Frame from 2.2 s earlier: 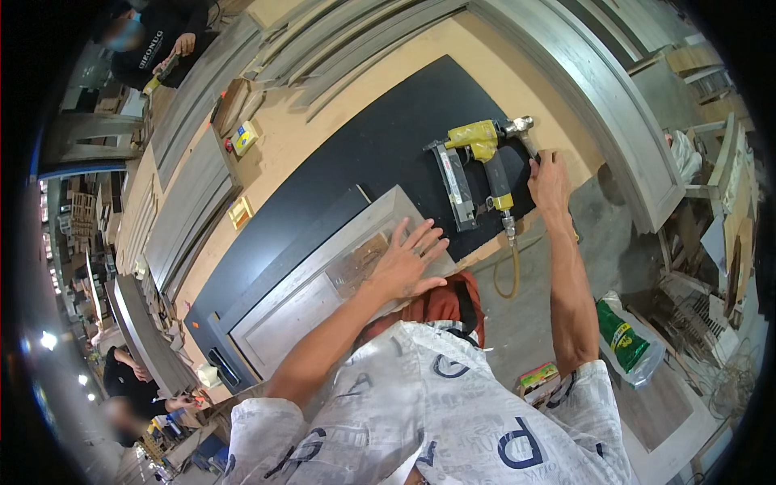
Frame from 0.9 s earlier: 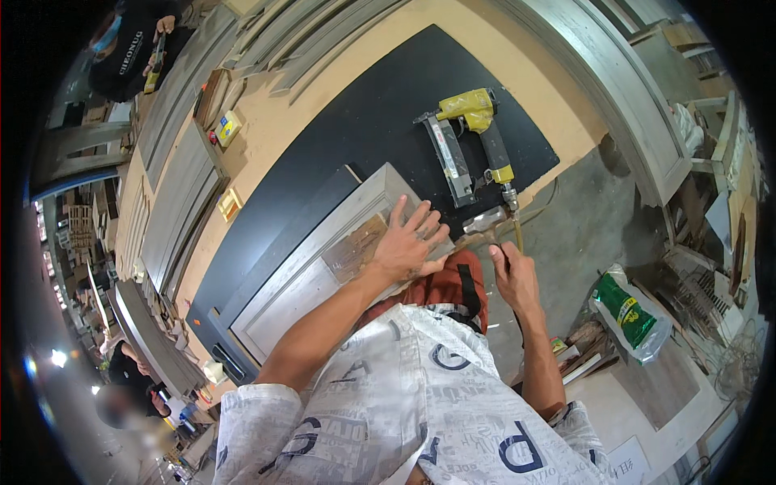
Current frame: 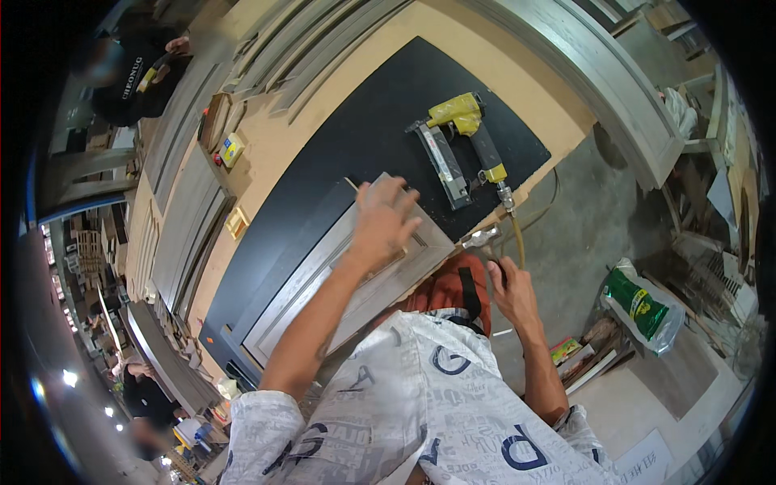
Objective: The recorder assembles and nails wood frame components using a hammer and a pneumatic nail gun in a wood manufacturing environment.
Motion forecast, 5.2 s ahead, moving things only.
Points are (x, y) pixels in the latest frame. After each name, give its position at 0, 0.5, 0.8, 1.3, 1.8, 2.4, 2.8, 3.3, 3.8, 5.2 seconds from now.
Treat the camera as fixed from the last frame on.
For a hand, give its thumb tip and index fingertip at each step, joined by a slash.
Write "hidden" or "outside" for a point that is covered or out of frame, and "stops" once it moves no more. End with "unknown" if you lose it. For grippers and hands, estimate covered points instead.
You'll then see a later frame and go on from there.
hammer with black and yellow handle: (495, 259) (500, 256) (498, 243) (463, 214) (455, 189) (447, 210) (479, 196) (441, 209) (441, 213) (342, 288)
grey wooden cabinet door panel: (333, 281) (330, 297) (327, 301) (324, 308) (336, 288) (313, 292) (309, 305) (306, 306) (301, 310) (309, 301)
brown rectangular wood block: (378, 252) (378, 252) (358, 270) (279, 207) stops
left hand: (420, 225)/(415, 195) (392, 218)/(370, 186) (383, 287)/(368, 251) (253, 329)/(241, 342) (253, 327)/(257, 340) (238, 352)/(218, 352) (332, 291)/(342, 250) (361, 263)/(378, 217) (362, 261)/(376, 216) (287, 334)/(286, 310)
right hand: (490, 264)/(498, 273) (491, 259)/(503, 264) (482, 245)/(498, 253) (444, 198)/(437, 194) (434, 167)/(430, 152) (444, 171)/(437, 152) (460, 193)/(462, 189) (418, 216)/(420, 195) (420, 218)/(419, 193) (330, 292)/(328, 269)

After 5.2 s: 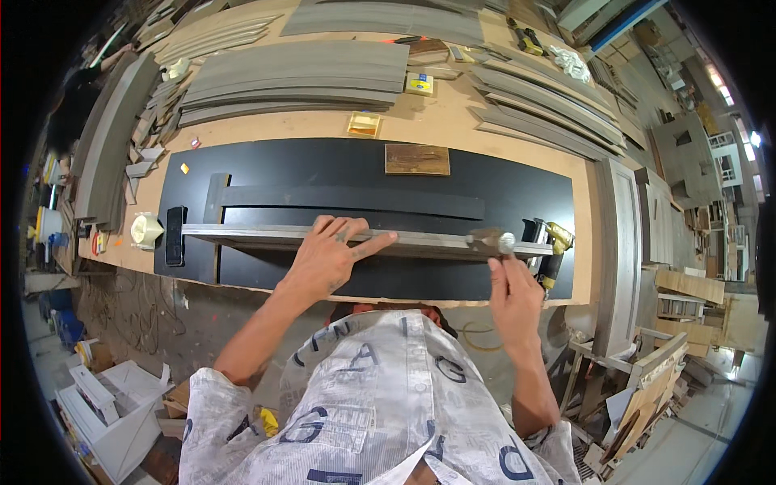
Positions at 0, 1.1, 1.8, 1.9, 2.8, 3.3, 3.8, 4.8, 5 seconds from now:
hammer with black and yellow handle: (503, 269) (511, 282) (560, 282) (561, 279) (534, 302) (536, 312) (533, 296) (563, 289) (559, 288)
grey wooden cabinet door panel: (370, 244) (384, 241) (409, 242) (407, 241) (392, 249) (367, 272) (360, 282) (398, 269) (391, 269)
left hand: (348, 251)/(394, 236) (402, 250)/(443, 236) (486, 250)/(524, 245) (489, 251)/(526, 245) (501, 253)/(533, 233) (435, 293)/(449, 258) (355, 305)/(383, 276) (470, 285)/(514, 265) (473, 286)/(515, 267)
right hand: (492, 264)/(499, 250) (498, 266)/(506, 250) (554, 263)/(556, 259) (557, 260)/(558, 259) (531, 287)/(533, 279) (526, 290)/(534, 285) (530, 271)/(526, 272) (549, 278)/(561, 281) (545, 279)/(555, 282)

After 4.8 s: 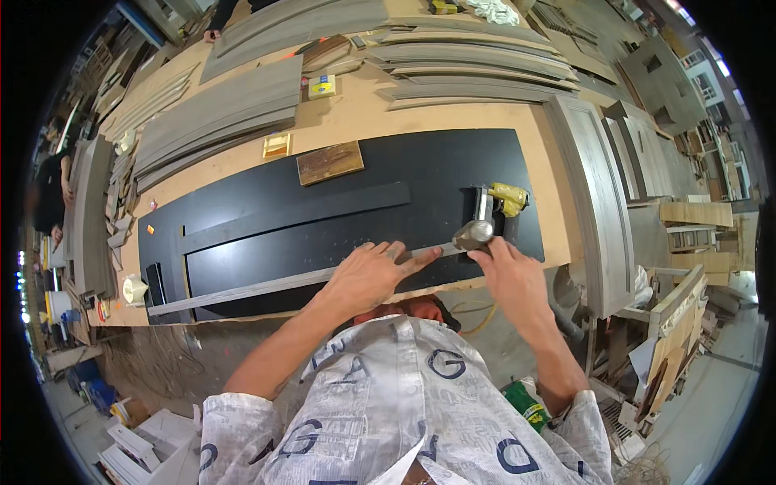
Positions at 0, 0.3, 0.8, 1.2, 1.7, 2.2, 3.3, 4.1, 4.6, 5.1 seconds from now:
hammer with black and yellow handle: (497, 261) (493, 261) (469, 263) (435, 262) (377, 278) (317, 282) (534, 276) (457, 238) (439, 213) (445, 217)
grey wooden cabinet door panel: (309, 280) (303, 281) (292, 281) (288, 282) (274, 283) (246, 296) (301, 279) (329, 301) (327, 282) (316, 288)
left hand: (393, 278)/(435, 246) (396, 279)/(434, 248) (345, 286)/(380, 260) (301, 296)/(334, 270) (260, 304)/(287, 281) (237, 313)/(252, 290) (398, 275)/(443, 247) (365, 345)/(388, 307) (376, 324)/(377, 290) (246, 347)/(255, 348)
right hand: (474, 253)/(493, 252) (470, 255)/(488, 255) (441, 261)/(461, 259) (405, 266)/(427, 262) (343, 281)/(364, 277) (287, 286)/(306, 284) (522, 263)/(528, 273) (451, 230)/(452, 215) (436, 220)/(444, 202) (408, 256)/(424, 224)

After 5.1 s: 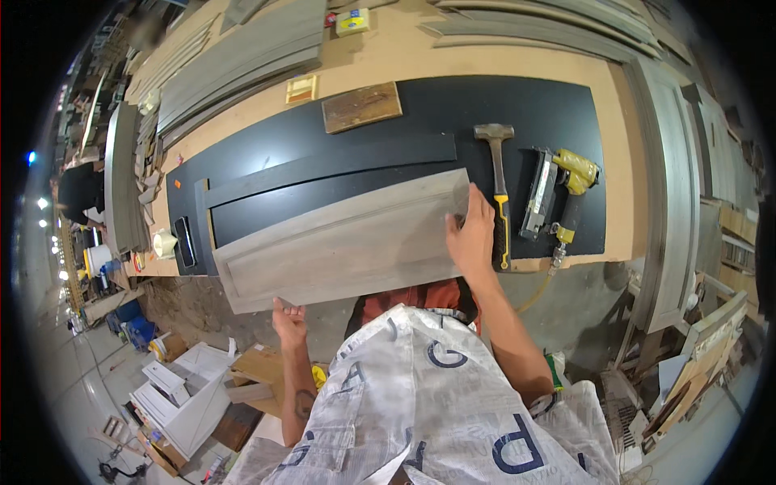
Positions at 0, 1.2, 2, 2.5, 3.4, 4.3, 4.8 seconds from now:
hammer with black and yellow handle: (500, 182) (500, 182) (500, 182) (500, 182) (590, 237) (322, 289) (433, 275)
grey wooden cabinet door panel: (346, 245) (156, 232) (178, 308) (100, 180) (309, 254) (271, 268) (296, 260)
left hand: (273, 298)/(283, 298) (136, 366)/(119, 332) (181, 402)/(161, 377) (114, 330)/(59, 289) (340, 256)/(371, 231) (247, 287)/(248, 276) (344, 281)/(354, 248)
right hand: (450, 221)/(473, 187) (395, 199)/(385, 200) (387, 208)/(378, 225) (419, 207)/(425, 201) (582, 227)/(573, 220) (317, 301)/(323, 284) (420, 285)/(432, 270)

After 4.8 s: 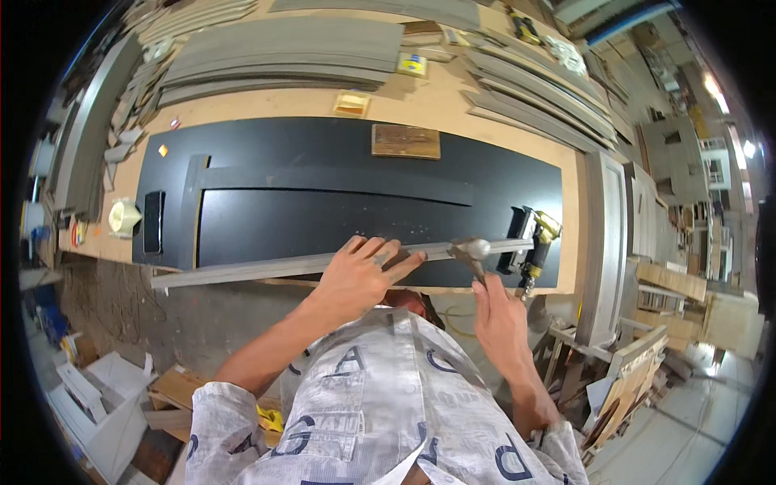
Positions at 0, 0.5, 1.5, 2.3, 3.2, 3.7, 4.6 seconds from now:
hammer with black and yellow handle: (485, 283) (512, 292) (528, 272) (545, 272) (550, 301) (530, 289) (546, 285)
grey wooden cabinet door panel: (346, 261) (366, 257) (355, 259) (396, 251) (477, 283) (406, 279) (379, 247)
left hand: (394, 287)/(421, 255) (387, 278)/(426, 252) (433, 284)/(469, 247) (464, 261)/(502, 243) (494, 265)/(519, 233) (382, 330)/(399, 293) (323, 262)/(373, 249)
right hand: (477, 289)/(483, 279) (499, 299)/(503, 287) (522, 280)/(525, 276) (537, 275)/(539, 274) (523, 327)/(533, 294) (506, 293)/(520, 286) (547, 262)/(536, 270)

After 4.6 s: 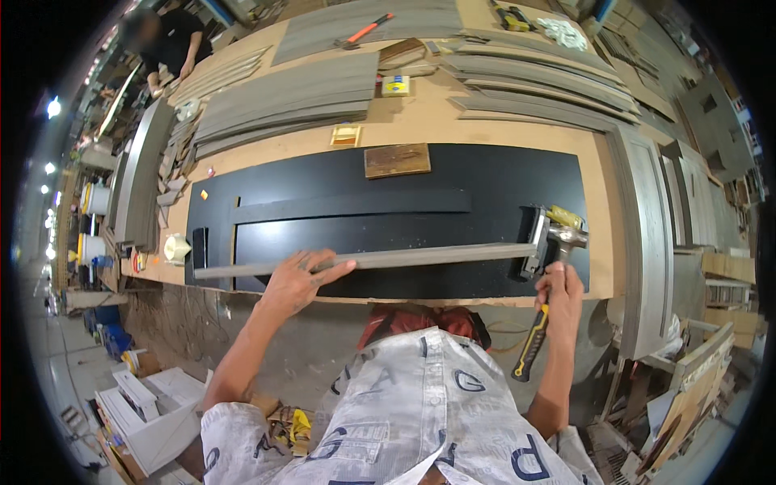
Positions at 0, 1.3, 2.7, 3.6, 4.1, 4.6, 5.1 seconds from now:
hammer with black and yellow handle: (552, 289) (561, 251) (599, 272) stops
grey wooden cabinet door panel: (364, 261) (369, 245) (392, 277) (375, 285) (369, 274) (377, 275) (378, 293)
left hand: (316, 277)/(353, 263) (441, 246)/(483, 224) (444, 322)/(461, 295) (266, 312)/(256, 313) (266, 273)/(258, 271) (268, 286)/(257, 278) (249, 300)/(242, 291)
right hand: (554, 262)/(543, 272) (554, 253)/(561, 262) (498, 312)/(507, 300) (508, 288)/(518, 285) (504, 229)/(519, 227) (508, 241)/(525, 237) (496, 271)/(522, 261)

